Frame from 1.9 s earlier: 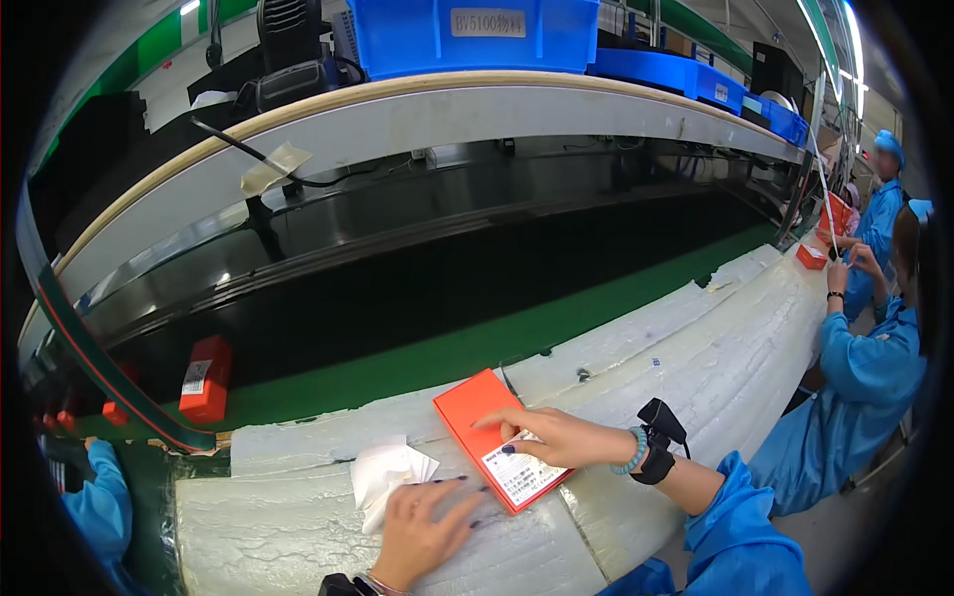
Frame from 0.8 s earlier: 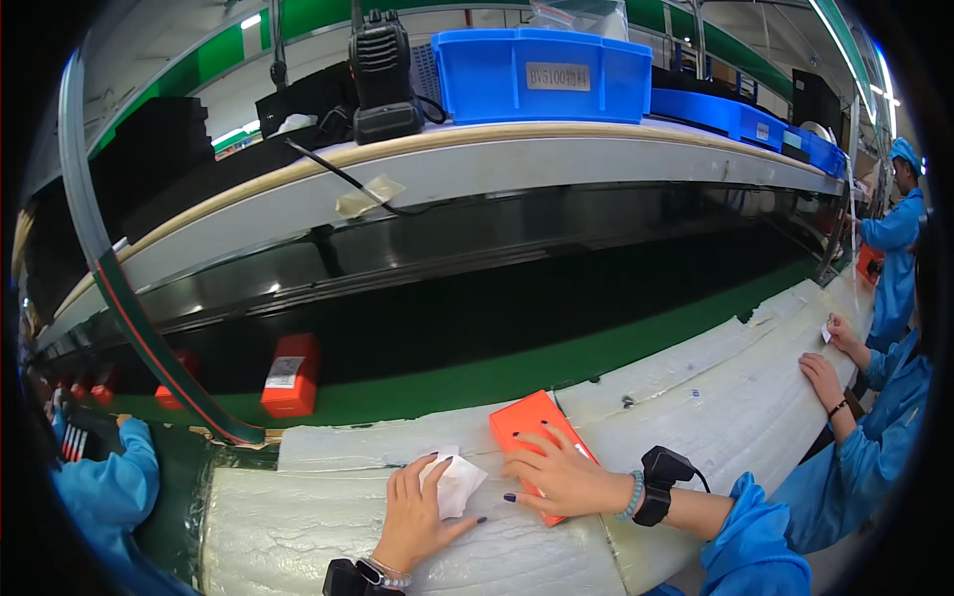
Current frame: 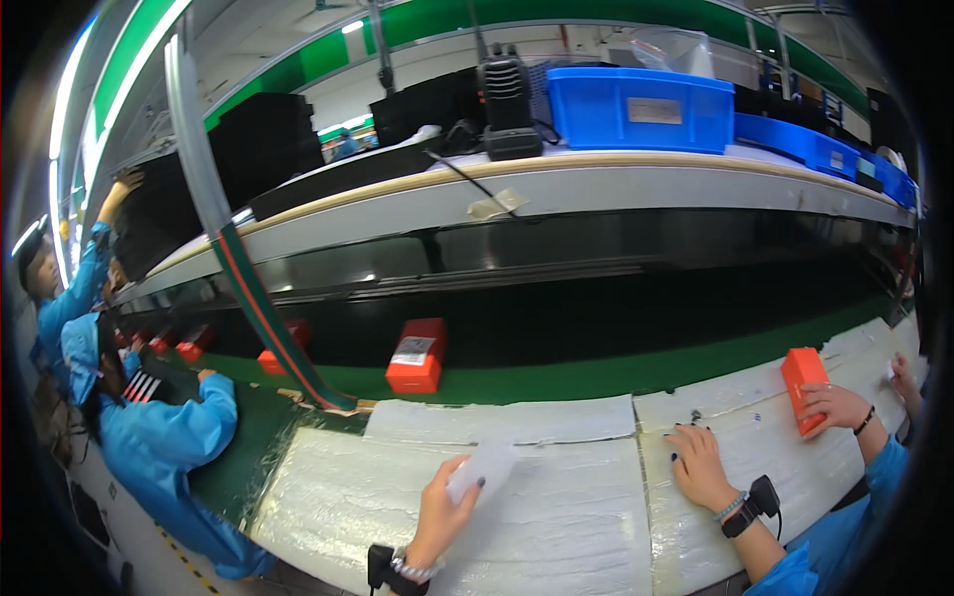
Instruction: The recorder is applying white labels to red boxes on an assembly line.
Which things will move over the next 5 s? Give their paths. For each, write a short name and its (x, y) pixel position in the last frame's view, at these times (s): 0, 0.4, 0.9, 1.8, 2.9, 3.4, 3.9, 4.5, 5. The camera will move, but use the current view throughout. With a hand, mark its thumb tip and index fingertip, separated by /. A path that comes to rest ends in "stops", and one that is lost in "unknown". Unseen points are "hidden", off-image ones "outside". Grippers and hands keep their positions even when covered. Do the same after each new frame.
red box: (417, 356) (417, 356) (417, 356) (486, 346) (631, 464) (640, 466) stops
white printed label: (411, 350) (411, 350) (411, 350) (487, 344) (643, 481) (656, 486) (636, 519) (656, 468) (650, 491)
left hand: (480, 487)/(469, 460) outside outside (500, 379)/(457, 351) (594, 515)/(587, 483) (597, 513)/(596, 507) (595, 525)/(608, 496) (573, 496)/(574, 500) (605, 528)/(593, 526)
right hand: (677, 465)/(669, 442) (681, 459)/(674, 437) (676, 461)/(671, 439) (670, 468)/(667, 445) (625, 518)/(613, 491) (636, 523)/(628, 495) (600, 523)/(587, 493) (666, 458)/(650, 432) (640, 481)/(621, 454)

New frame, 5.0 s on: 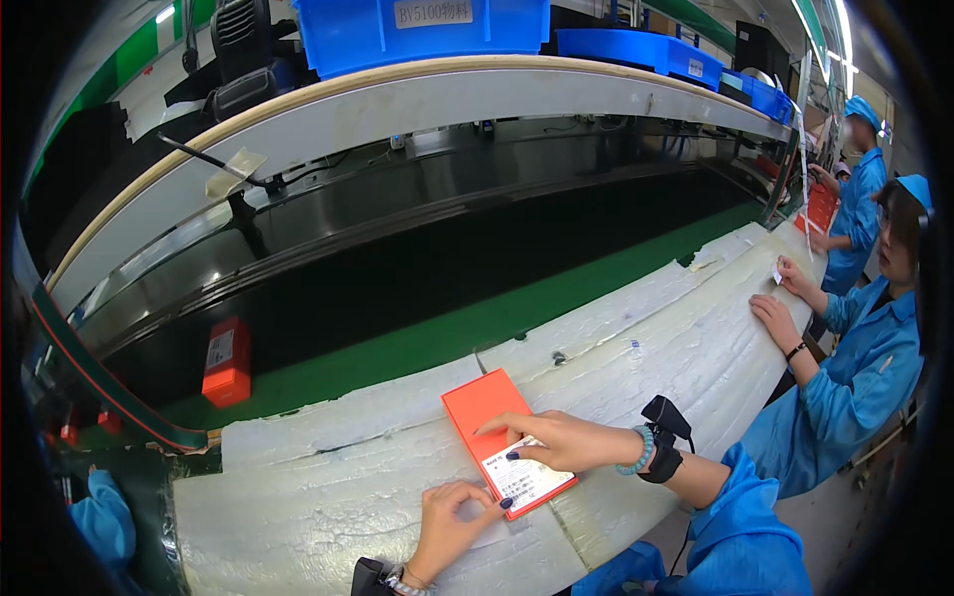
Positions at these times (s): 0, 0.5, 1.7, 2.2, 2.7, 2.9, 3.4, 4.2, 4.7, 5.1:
red box: (507, 443) (507, 443) (542, 419) (803, 237) stops
red box: (227, 362) (227, 362) (227, 362) (227, 362) (300, 325) (321, 358) (472, 452) stops
white printed label: (528, 472) (528, 474) hidden (709, 313) hidden hidden hidden hidden hidden hidden
white printed label: (219, 350) (219, 350) (219, 350) (219, 350) (286, 319) (291, 355) (475, 465) (436, 515) (371, 541) (441, 509)
white label backing paper: (468, 511) (471, 511) (419, 474) (398, 477) (400, 482) (391, 484) (414, 490) (430, 519) (399, 527) (418, 525)
left hand: (501, 507)/(487, 508) (505, 510)/(490, 508) (404, 467)/(401, 457) (380, 477)/(377, 457) (375, 476)/(381, 461) (362, 474)/(370, 462) (392, 473)/(402, 461) (440, 483)/(441, 480) (393, 469)/(410, 460) (404, 464)/(417, 473)
right hand: (516, 453)/(483, 429) (517, 452)/(484, 430) (536, 457)/(526, 439) (417, 376)/(406, 335) (313, 364)/(331, 321) (352, 393)/(364, 341) (504, 507)/(507, 448) (494, 461)/(463, 422) (453, 483)/(415, 473) (522, 431)/(471, 406)

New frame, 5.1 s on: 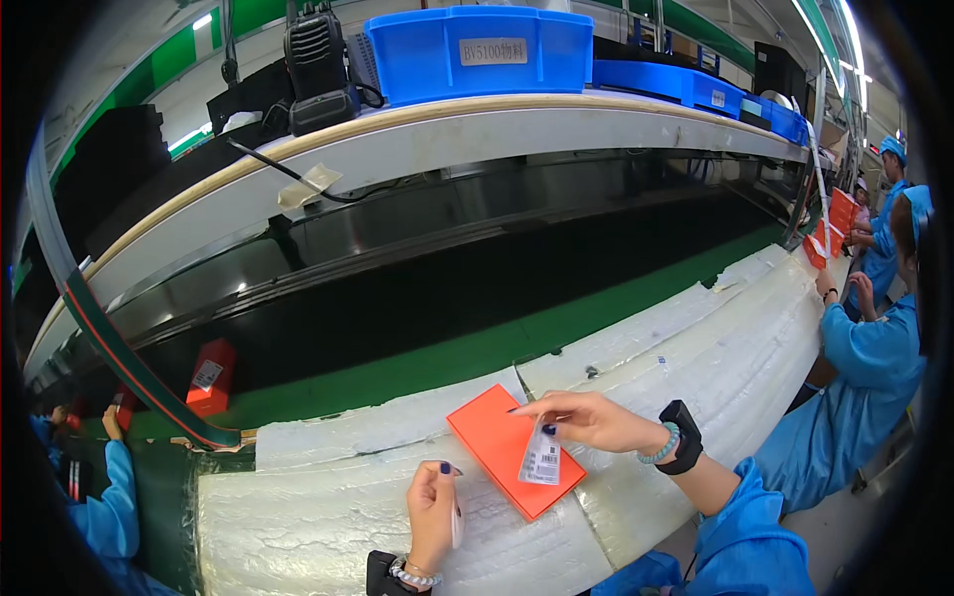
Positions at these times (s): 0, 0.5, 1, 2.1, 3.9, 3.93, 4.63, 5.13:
red box: (514, 450) (514, 450) (514, 450) (529, 440) (815, 259) stops
red box: (210, 377) (210, 377) (210, 377) (210, 377) (311, 348) (310, 348) (424, 395) (484, 454)
white printed label: (541, 454) (534, 469) (533, 468) (620, 454) hidden hidden (831, 313) hidden
white printed label: (206, 374) (206, 374) (206, 374) (206, 374) (306, 344) (304, 347) (417, 402) (503, 486)
white label backing paper: (455, 524) (478, 554) (480, 554) (434, 496) hidden hidden (447, 498) (444, 515)
left hand: (446, 467)/(457, 475) (522, 512)/(513, 514) (523, 513)/(514, 515) (410, 458)/(443, 482) (428, 464)/(424, 460) (437, 466)/(430, 460) (429, 459)/(441, 465) (440, 464)/(447, 464)
right hand: (560, 435)/(515, 411) (526, 461)/(495, 442) (527, 462)/(498, 444) (498, 477)/(490, 462) (304, 392)/(319, 355) (306, 390)/(326, 356) (440, 445)/(441, 390) (507, 520)/(495, 472)

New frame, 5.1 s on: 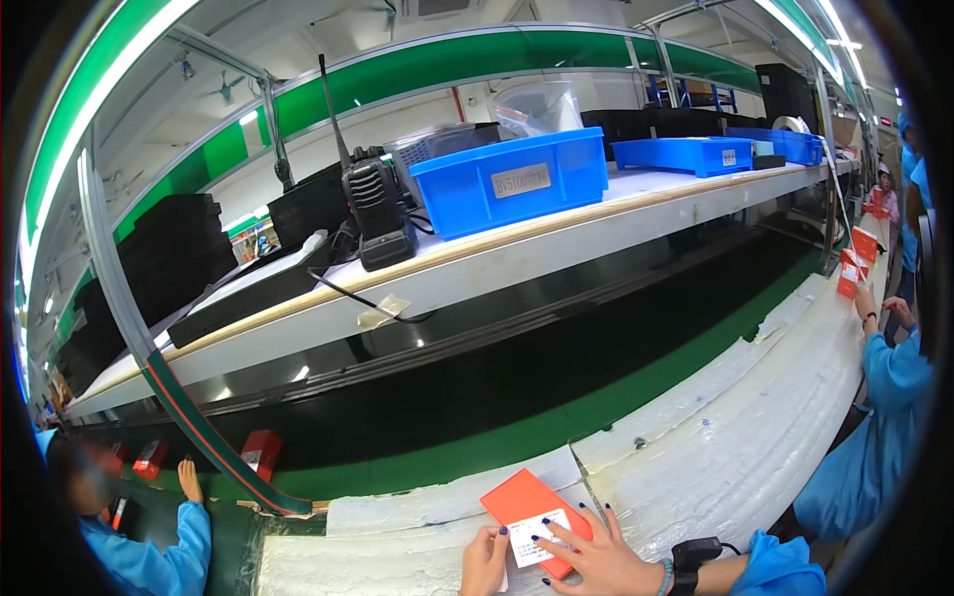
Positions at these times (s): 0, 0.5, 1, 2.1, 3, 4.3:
red box: (537, 520) (537, 520) (537, 520) (537, 520) (529, 525) (870, 358)
white printed label: (540, 538) (521, 555) (506, 535) (552, 537) hidden hidden
white label backing paper: (501, 575) (490, 572) (472, 574) outside (473, 595) hidden
left hand: (499, 531)/(506, 531) (488, 534)/(498, 525) (449, 530)/(468, 532) (545, 573)/(545, 577) (513, 550)/(522, 564) outside
right hand: (558, 577)/(548, 535) (525, 557)/(500, 530) (543, 534)/(529, 522) (551, 531)/(521, 514) (531, 547)/(512, 526) (676, 571)/(665, 561)

